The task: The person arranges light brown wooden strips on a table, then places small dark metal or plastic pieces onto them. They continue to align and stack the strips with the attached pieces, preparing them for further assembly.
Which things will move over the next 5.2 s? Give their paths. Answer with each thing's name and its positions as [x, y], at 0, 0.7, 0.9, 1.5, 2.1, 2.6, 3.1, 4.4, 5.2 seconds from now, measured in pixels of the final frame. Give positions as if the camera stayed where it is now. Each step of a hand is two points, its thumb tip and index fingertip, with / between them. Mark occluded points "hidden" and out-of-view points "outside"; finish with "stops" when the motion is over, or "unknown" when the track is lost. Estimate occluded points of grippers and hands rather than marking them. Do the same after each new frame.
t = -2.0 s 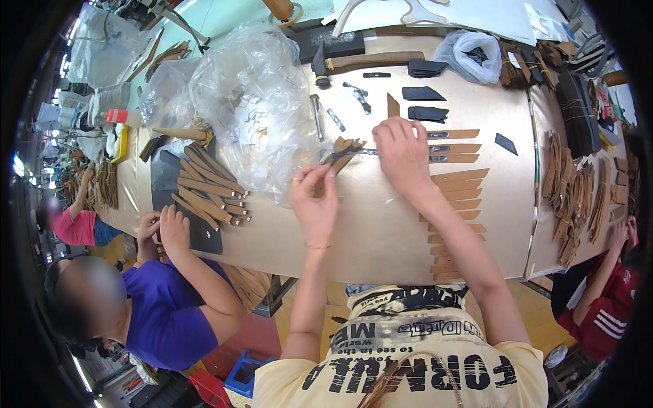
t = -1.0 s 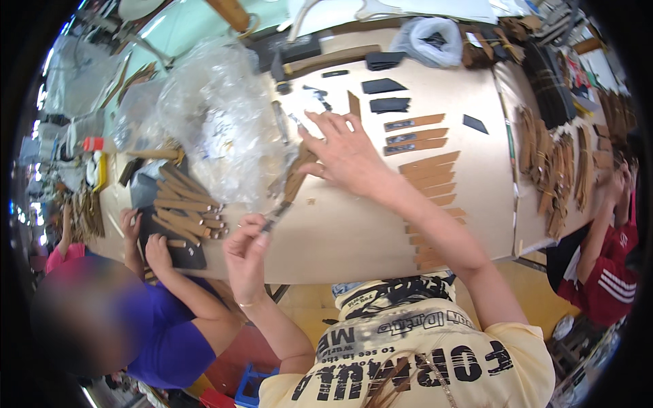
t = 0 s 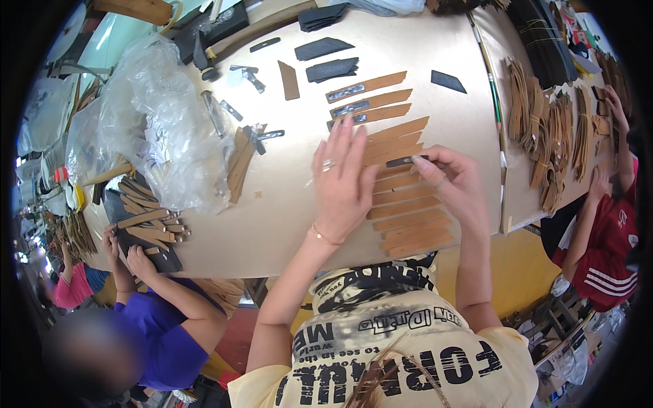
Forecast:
small dark metal strip: [401, 161] [379, 155] [371, 143] [369, 142] [368, 141] [359, 141] stops
small dark metal strip: [253, 140] [253, 140] [253, 140] [253, 140] [253, 140] [253, 140] [258, 143] [290, 155] [289, 164]
left hand: [377, 166]/[361, 127] [362, 165]/[358, 166] [357, 154]/[352, 156] [358, 151]/[351, 157] [346, 166]/[356, 149] [307, 158]/[297, 146] [265, 159]/[261, 161] [249, 187]/[244, 184] [259, 190]/[253, 180]
right hand: [416, 164]/[412, 161] [392, 152]/[395, 150] [386, 138]/[396, 139] [385, 137]/[393, 135] [389, 144]/[384, 132] [431, 149]/[420, 125] [341, 175]/[331, 161] [307, 176]/[309, 175] [307, 182]/[310, 179]

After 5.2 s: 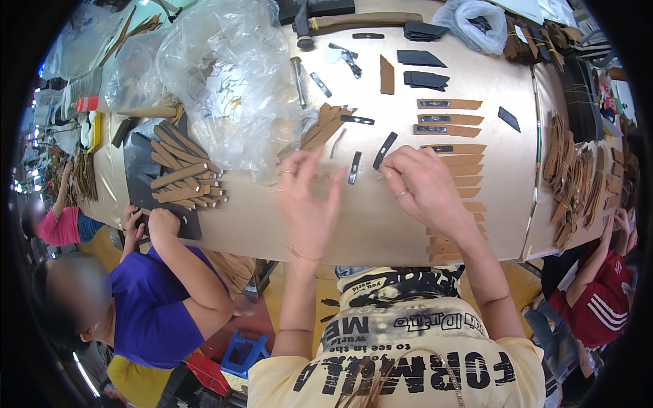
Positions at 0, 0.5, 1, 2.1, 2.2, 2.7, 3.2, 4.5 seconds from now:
small dark metal strip: [385, 150] [385, 154] [342, 150] [357, 146] [356, 146] [358, 145] [337, 142] [371, 164]
small dark metal strip: hidden hidden hidden hidden hidden hidden [357, 130] [384, 113]
left hand: [331, 170]/[328, 158] [367, 176]/[369, 167] [334, 174]/[333, 162] [353, 176]/[353, 160] [354, 174]/[354, 159] [360, 172]/[359, 159] [327, 169]/[324, 161] [354, 178]/[354, 166]
right hand: [387, 173]/[387, 171] [384, 176]/[385, 173] [389, 148]/[391, 144] [371, 167]/[365, 163] [372, 167]/[366, 161] [375, 163]/[371, 160] [380, 140]/[381, 136] [376, 174]/[376, 169]

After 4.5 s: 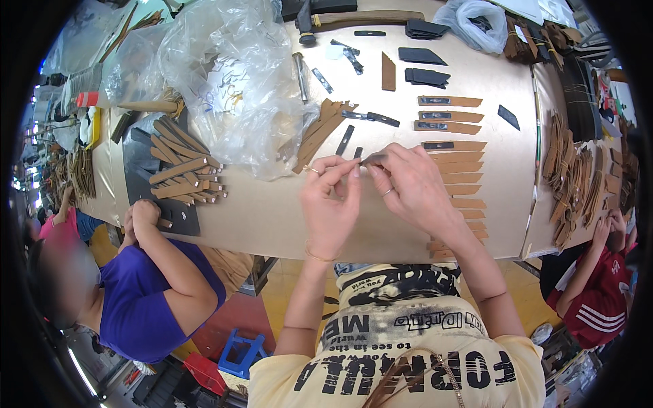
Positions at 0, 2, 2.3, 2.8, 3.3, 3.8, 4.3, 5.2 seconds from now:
small dark metal strip: [372, 159] [438, 165] [432, 161] stops
small dark metal strip: [357, 155] [357, 155] [357, 155] [357, 155] [357, 155] [357, 155] [357, 155] [402, 206]
left hand: [355, 173]/[354, 162] [421, 170]/[415, 170] [418, 163]/[406, 164] [418, 164]/[408, 165] [412, 164]/[407, 159] [397, 183]/[416, 163] [393, 182]/[401, 159] [390, 210]/[395, 214]
right hand: [377, 170]/[377, 164] [440, 167]/[444, 164] [443, 165]/[447, 165] [442, 166]/[448, 166] [443, 166]/[448, 166] [436, 162]/[450, 157] [469, 153]/[481, 152] [424, 220]/[413, 186]

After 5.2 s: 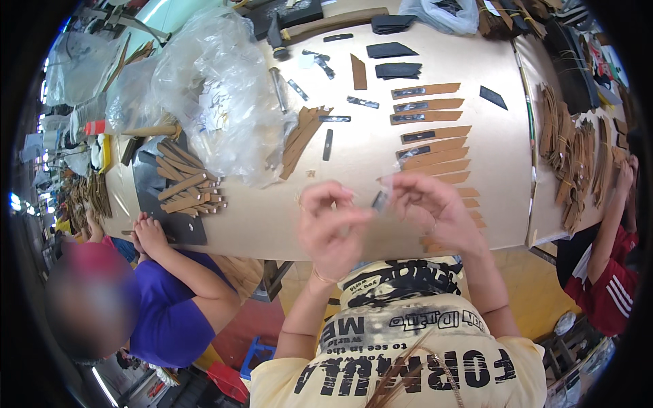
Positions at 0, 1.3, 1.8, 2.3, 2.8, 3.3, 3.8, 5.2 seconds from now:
small dark metal strip: [380, 201] [411, 212] [388, 201] [366, 191] [412, 184] [415, 165] stops
left hand: [365, 205]/[366, 208] [397, 202]/[393, 190] [380, 189]/[394, 161] [356, 188]/[347, 170] [399, 186]/[397, 177] [404, 169]/[400, 163] [406, 171]/[404, 165] [393, 187]/[406, 167]
right hand: [399, 212]/[388, 179] [494, 169]/[498, 168] [433, 174]/[434, 149] [427, 188]/[427, 167] [427, 184]/[430, 181] [426, 164]/[432, 164] [426, 164]/[432, 163] [441, 151]/[461, 135]

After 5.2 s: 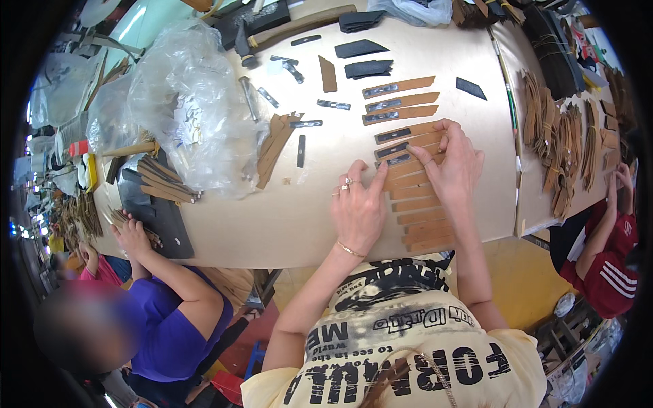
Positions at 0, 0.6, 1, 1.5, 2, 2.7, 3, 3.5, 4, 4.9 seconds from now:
small dark metal strip: [301, 151] [303, 150] [408, 203] [393, 176] stops
small dark metal strip: [334, 104] [334, 104] [334, 104] [334, 104] [334, 104] [334, 104] [334, 104] [335, 103] [405, 213] [397, 190]
left hand: [372, 188]/[383, 166] [300, 153]/[297, 150] [399, 206]/[399, 201] [380, 179]/[377, 175] [379, 179]/[375, 175] [366, 195]/[382, 175] [366, 195]/[381, 175] [326, 107]/[318, 98] [378, 225]/[389, 230] [386, 195]/[381, 191]
right hand: [419, 147]/[439, 130] [423, 172]/[428, 167] [417, 205]/[419, 196] [406, 167]/[415, 167] [404, 168]/[414, 166] [403, 175]/[406, 164] [406, 192]/[409, 169] [434, 177]/[436, 165] [412, 211]/[417, 186] [410, 193]/[415, 187]

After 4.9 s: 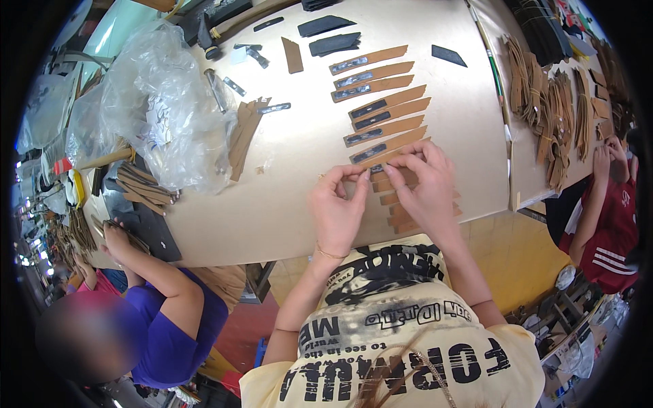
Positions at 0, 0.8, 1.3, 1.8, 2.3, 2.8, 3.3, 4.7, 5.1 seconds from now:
small dark metal strip: [274, 107] [274, 107] [274, 107] [274, 107] [278, 102] [387, 188] [389, 198] [387, 174] [387, 174]
left hand: [366, 175]/[361, 171] [366, 174]/[359, 169] [363, 190]/[366, 170] [362, 188]/[367, 169] [280, 109]/[278, 98] [366, 193]/[370, 183] [380, 207]/[380, 198] [374, 180]/[374, 171] [361, 197]/[375, 177]
right hand: [392, 171]/[397, 165] [390, 166]/[395, 161] [390, 166]/[395, 161] [391, 156]/[406, 144] [422, 153]/[429, 138] [391, 188]/[385, 189] [401, 201]/[405, 196] [401, 170]/[408, 171] [400, 174]/[407, 165]

